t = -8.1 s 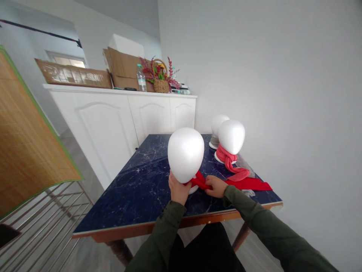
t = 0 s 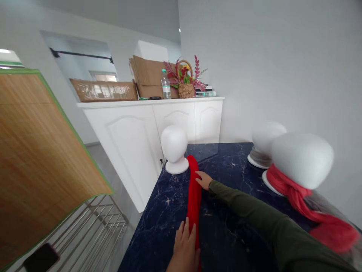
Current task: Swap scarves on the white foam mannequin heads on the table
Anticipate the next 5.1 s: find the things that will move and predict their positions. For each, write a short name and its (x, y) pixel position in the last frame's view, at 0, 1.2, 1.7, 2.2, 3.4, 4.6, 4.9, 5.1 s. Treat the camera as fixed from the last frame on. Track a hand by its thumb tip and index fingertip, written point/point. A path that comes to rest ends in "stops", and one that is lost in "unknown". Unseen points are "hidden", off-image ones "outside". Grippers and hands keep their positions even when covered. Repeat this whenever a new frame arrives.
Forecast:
white foam mannequin head: (300, 162) (297, 158) (294, 187) outside (278, 220) stops
bright red scarf: (194, 204) (184, 233) stops
coral pink scarf: (303, 204) (298, 199) (301, 253) hidden outside (238, 247) (245, 258) (219, 233)
left hand: (192, 251)/(193, 225) (277, 163)/(280, 164) (272, 198)/(268, 189) outside outside/(262, 263) (228, 266)/(228, 269) (220, 259)/(214, 246) (215, 247)/(200, 231)
right hand: (197, 184)/(194, 177) (319, 170)/(302, 169) (323, 212)/(287, 198) unknown

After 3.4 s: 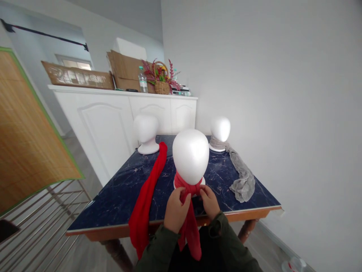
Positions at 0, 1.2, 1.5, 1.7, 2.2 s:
coral pink scarf: (189, 201) (176, 187) (180, 193) (164, 178) (155, 181)
left hand: (188, 194)/(185, 188) (165, 193)/(165, 194) (161, 189)/(159, 185) (157, 182)/(150, 176) (144, 183)/(133, 174)
right hand: (200, 189)/(197, 187) (211, 178)/(210, 176) (222, 177)/(219, 174) (224, 185)/(224, 181) (180, 206)/(180, 192)

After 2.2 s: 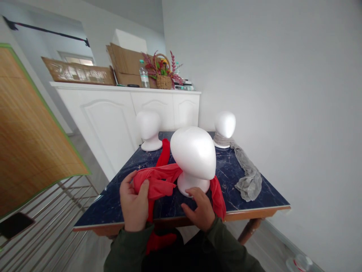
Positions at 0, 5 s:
coral pink scarf: (158, 180) (148, 192)
gray scarf: (248, 172) (244, 185)
right hand: (184, 206)/(184, 191) (232, 148)/(233, 146)

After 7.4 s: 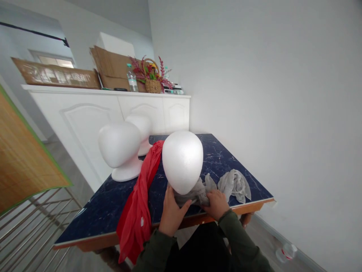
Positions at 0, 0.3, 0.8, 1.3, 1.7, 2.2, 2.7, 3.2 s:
gray scarf: (208, 189) (208, 195) (200, 214) (203, 213) (199, 214) (196, 213) (192, 208) (178, 204)
right hand: (204, 206)/(206, 199) (211, 209)/(209, 205) (205, 242)/(199, 228) (210, 226)/(203, 216) (210, 199)/(206, 194) (199, 187)/(202, 194) (202, 186)/(198, 184) (208, 180)/(207, 176)

